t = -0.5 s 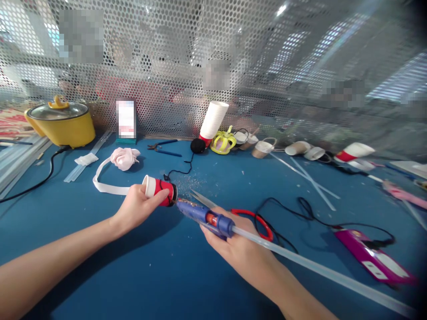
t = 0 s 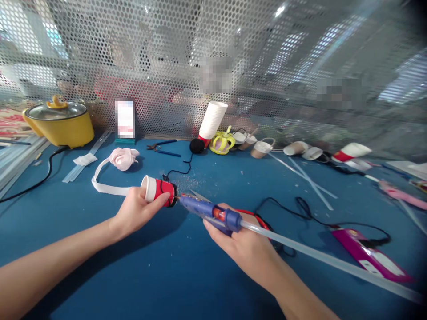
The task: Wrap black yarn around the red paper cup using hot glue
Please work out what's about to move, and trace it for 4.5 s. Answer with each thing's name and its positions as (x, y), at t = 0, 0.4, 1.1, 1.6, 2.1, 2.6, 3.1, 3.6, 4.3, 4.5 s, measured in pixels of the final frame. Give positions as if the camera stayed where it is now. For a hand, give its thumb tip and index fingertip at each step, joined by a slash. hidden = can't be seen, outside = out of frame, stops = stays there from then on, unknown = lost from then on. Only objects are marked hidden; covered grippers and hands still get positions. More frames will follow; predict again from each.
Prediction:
red paper cup: (159, 191) (161, 195) (162, 197) (160, 194) (160, 194) (162, 197) (161, 194) (162, 198) (168, 203) (166, 203)
blue hot glue gun: (215, 214) (218, 210) (217, 211) (211, 218) (214, 212) (215, 204) (228, 170) (229, 174) (231, 186) (231, 186)
black yarn: (175, 172) (175, 172) (175, 172) (175, 172) (175, 172) (175, 172) (175, 172) (175, 172) (184, 183) (183, 181)
left hand: (168, 195)/(150, 207) (169, 204)/(157, 216) (169, 205)/(156, 216) (168, 194)/(155, 205) (169, 194)/(157, 206) (169, 205)/(150, 215) (168, 202)/(148, 213) (170, 207)/(160, 216) (175, 206)/(164, 216) (176, 202)/(168, 209)
right hand: (211, 219)/(205, 219) (209, 216)/(203, 208) (209, 216)/(207, 220) (207, 223)/(203, 225) (209, 221)/(205, 226) (209, 214)/(210, 223) (221, 175)/(224, 180) (202, 176)/(206, 182) (182, 177)/(188, 180) (187, 175)/(191, 175)

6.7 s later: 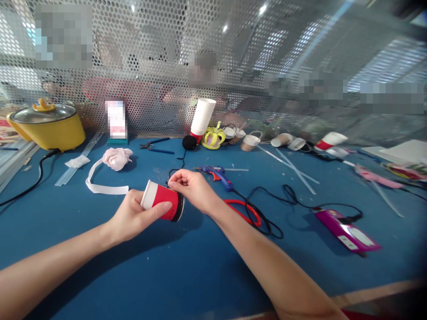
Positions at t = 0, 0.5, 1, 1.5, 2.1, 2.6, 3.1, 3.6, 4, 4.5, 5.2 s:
red paper cup: (163, 201) (156, 189) (166, 191) (165, 201) (161, 198) stops
blue hot glue gun: (218, 174) (218, 174) (218, 174) (218, 174) (216, 173) (217, 165) (203, 198) (202, 203) (203, 205) (201, 209) (201, 210)
left hand: (170, 204)/(152, 218) (163, 187)/(158, 197) (165, 187)/(171, 193) (174, 202)/(171, 205) (169, 197)/(158, 205) (167, 194)/(159, 204) (166, 193)/(156, 205) (166, 192)/(153, 205) (165, 191)/(152, 203) stops
right hand: (169, 183)/(170, 184) (183, 168)/(186, 178) (180, 204)/(186, 207) (185, 211)/(174, 193) (220, 180)/(220, 179) (214, 178)/(216, 173) (198, 210)/(201, 217) (198, 214)/(207, 225) (199, 215)/(204, 226) (198, 217)/(201, 221) (198, 217)/(201, 221)

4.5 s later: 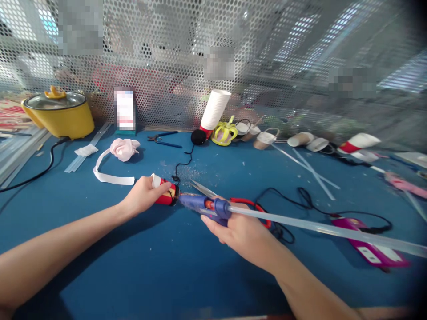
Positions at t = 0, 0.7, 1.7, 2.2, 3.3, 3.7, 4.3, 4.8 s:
blue hot glue gun: (209, 206) (208, 207) (209, 201) (210, 198) (208, 193) (211, 195) (210, 197) (209, 206)
right hand: (204, 214)/(207, 218) (205, 214)/(207, 218) (205, 212)/(210, 224) (205, 208)/(212, 221) (203, 204)/(211, 216) (205, 207)/(213, 219) (206, 209)/(207, 215) (206, 216)/(210, 227)

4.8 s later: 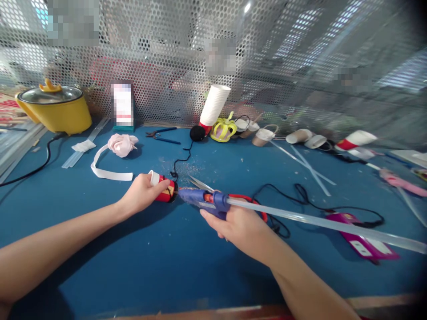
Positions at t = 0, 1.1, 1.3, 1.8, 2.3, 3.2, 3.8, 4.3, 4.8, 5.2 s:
red paper cup: (163, 188) (164, 189) (163, 186) (159, 174) (167, 186) (161, 185) (165, 185) (167, 188) stops
blue hot glue gun: (207, 201) (203, 187) (215, 181) (223, 162) (236, 169) stops
black yarn: (178, 161) (178, 161) (178, 161) (178, 161) (179, 163) (181, 165) (181, 168) stops
left hand: (170, 181)/(156, 192) (171, 186)/(155, 197) (169, 182)/(157, 193) (164, 172)/(159, 182) (171, 197)/(165, 205) (172, 194)/(163, 202) (171, 177)/(166, 185) (173, 184)/(170, 193) (172, 191)/(166, 202) (172, 192)/(159, 206)
right hand: (204, 211)/(207, 222) (199, 199)/(206, 209) (208, 195)/(211, 196) (223, 164)/(228, 173) (184, 160)/(175, 179) (171, 188)/(175, 192) (184, 170)/(183, 167) (183, 170)/(179, 170) (181, 174)/(179, 171) (180, 175)/(178, 173)

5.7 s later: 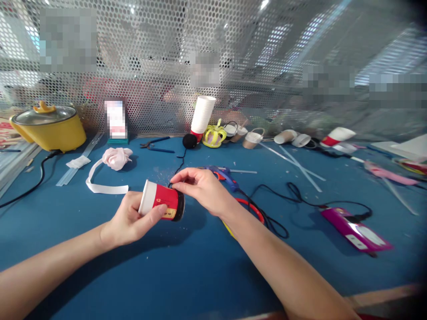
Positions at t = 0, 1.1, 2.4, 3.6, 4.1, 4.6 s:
blue hot glue gun: (225, 177) (225, 177) (222, 168) (200, 210) (202, 204) (201, 205)
left hand: (165, 206)/(153, 221) (167, 191)/(163, 201) (165, 191)/(148, 202) (162, 187)/(146, 199) (163, 189)/(148, 201) (163, 190)/(148, 203)
right hand: (173, 185)/(171, 184) (186, 190)/(183, 192) (214, 178)/(216, 181) (201, 214)/(197, 218) (198, 212)/(196, 213) unknown

